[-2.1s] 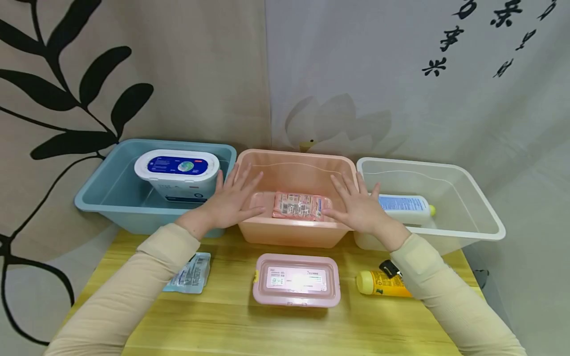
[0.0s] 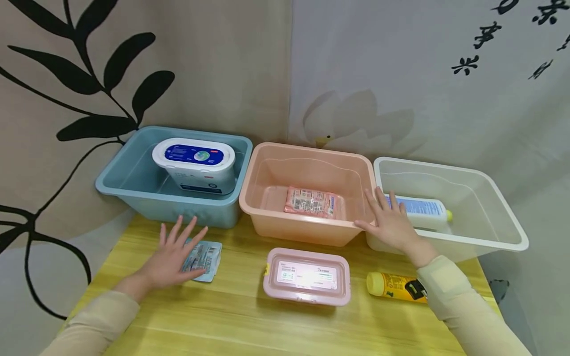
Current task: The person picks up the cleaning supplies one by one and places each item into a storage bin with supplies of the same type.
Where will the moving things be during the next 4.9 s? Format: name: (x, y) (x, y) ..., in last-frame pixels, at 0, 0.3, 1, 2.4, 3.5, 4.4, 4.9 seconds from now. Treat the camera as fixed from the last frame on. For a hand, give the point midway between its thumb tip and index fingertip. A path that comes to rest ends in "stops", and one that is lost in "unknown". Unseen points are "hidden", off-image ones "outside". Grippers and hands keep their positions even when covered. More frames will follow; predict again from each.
light blue pouch: (194, 260) (194, 260) (188, 257) (184, 248) (186, 240) (189, 221) (199, 203)
left hand: (202, 249) (201, 254) (207, 259) (205, 243) (210, 238) (214, 221) (224, 201)

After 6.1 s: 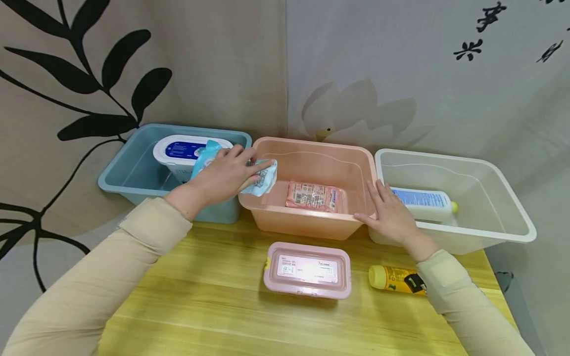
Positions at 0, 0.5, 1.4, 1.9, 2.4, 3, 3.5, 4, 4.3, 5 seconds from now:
light blue pouch: (234, 169) (254, 168) (280, 174) (284, 178) (283, 183) (282, 185) (290, 202) stops
left hand: (263, 171) (281, 170) (306, 172) (307, 176) (305, 178) (302, 181) (303, 176) (300, 177) (299, 183) (308, 214)

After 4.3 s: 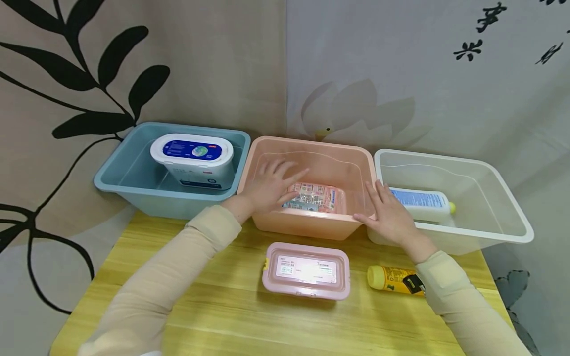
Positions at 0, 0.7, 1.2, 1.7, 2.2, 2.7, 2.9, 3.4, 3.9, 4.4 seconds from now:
left hand: (299, 182) (309, 214) (311, 230) (313, 249) unknown

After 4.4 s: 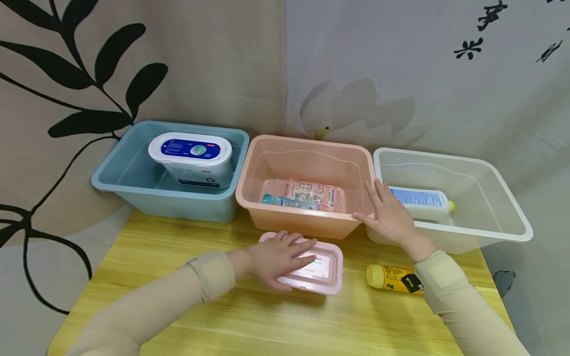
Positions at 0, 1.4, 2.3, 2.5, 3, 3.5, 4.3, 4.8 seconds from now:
pink lidded box: (300, 263) (247, 242) (193, 218) (186, 211) (166, 178) (167, 163) (180, 163) (185, 164)
left hand: (300, 274) (247, 255) (198, 232) (191, 224) (177, 193) (178, 177) (188, 175) (193, 175)

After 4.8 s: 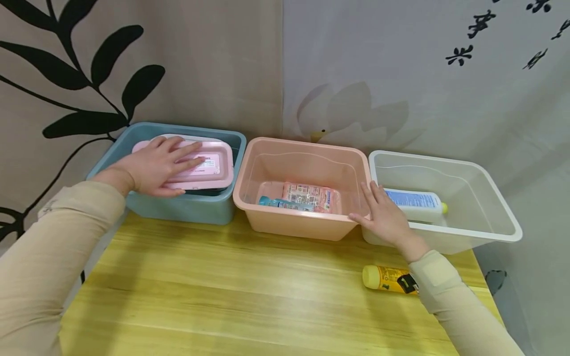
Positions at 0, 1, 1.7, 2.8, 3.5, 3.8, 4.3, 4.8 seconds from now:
pink lidded box: (183, 165) (185, 169) (187, 170) (192, 185) stops
left hand: (189, 177) (190, 175) (191, 179) (178, 165) (210, 170) (226, 174) (240, 179) (247, 183)

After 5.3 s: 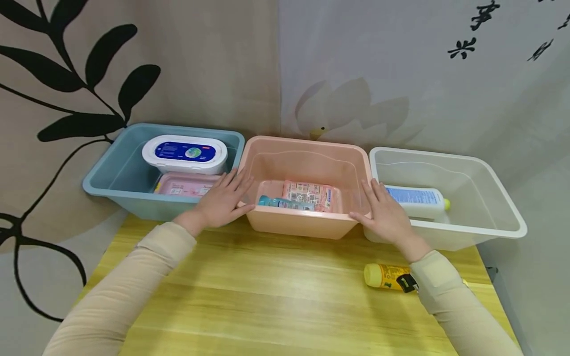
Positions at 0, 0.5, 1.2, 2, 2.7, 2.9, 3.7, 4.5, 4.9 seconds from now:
yellow detergent bottle: (403, 278) (403, 278) (403, 278) (403, 278) (406, 279) (403, 279) (401, 278) (414, 274) (426, 270)
right hand: (350, 196) (366, 203) (414, 246) (427, 276) (415, 276) (412, 276) (409, 283) (426, 278) (438, 274)

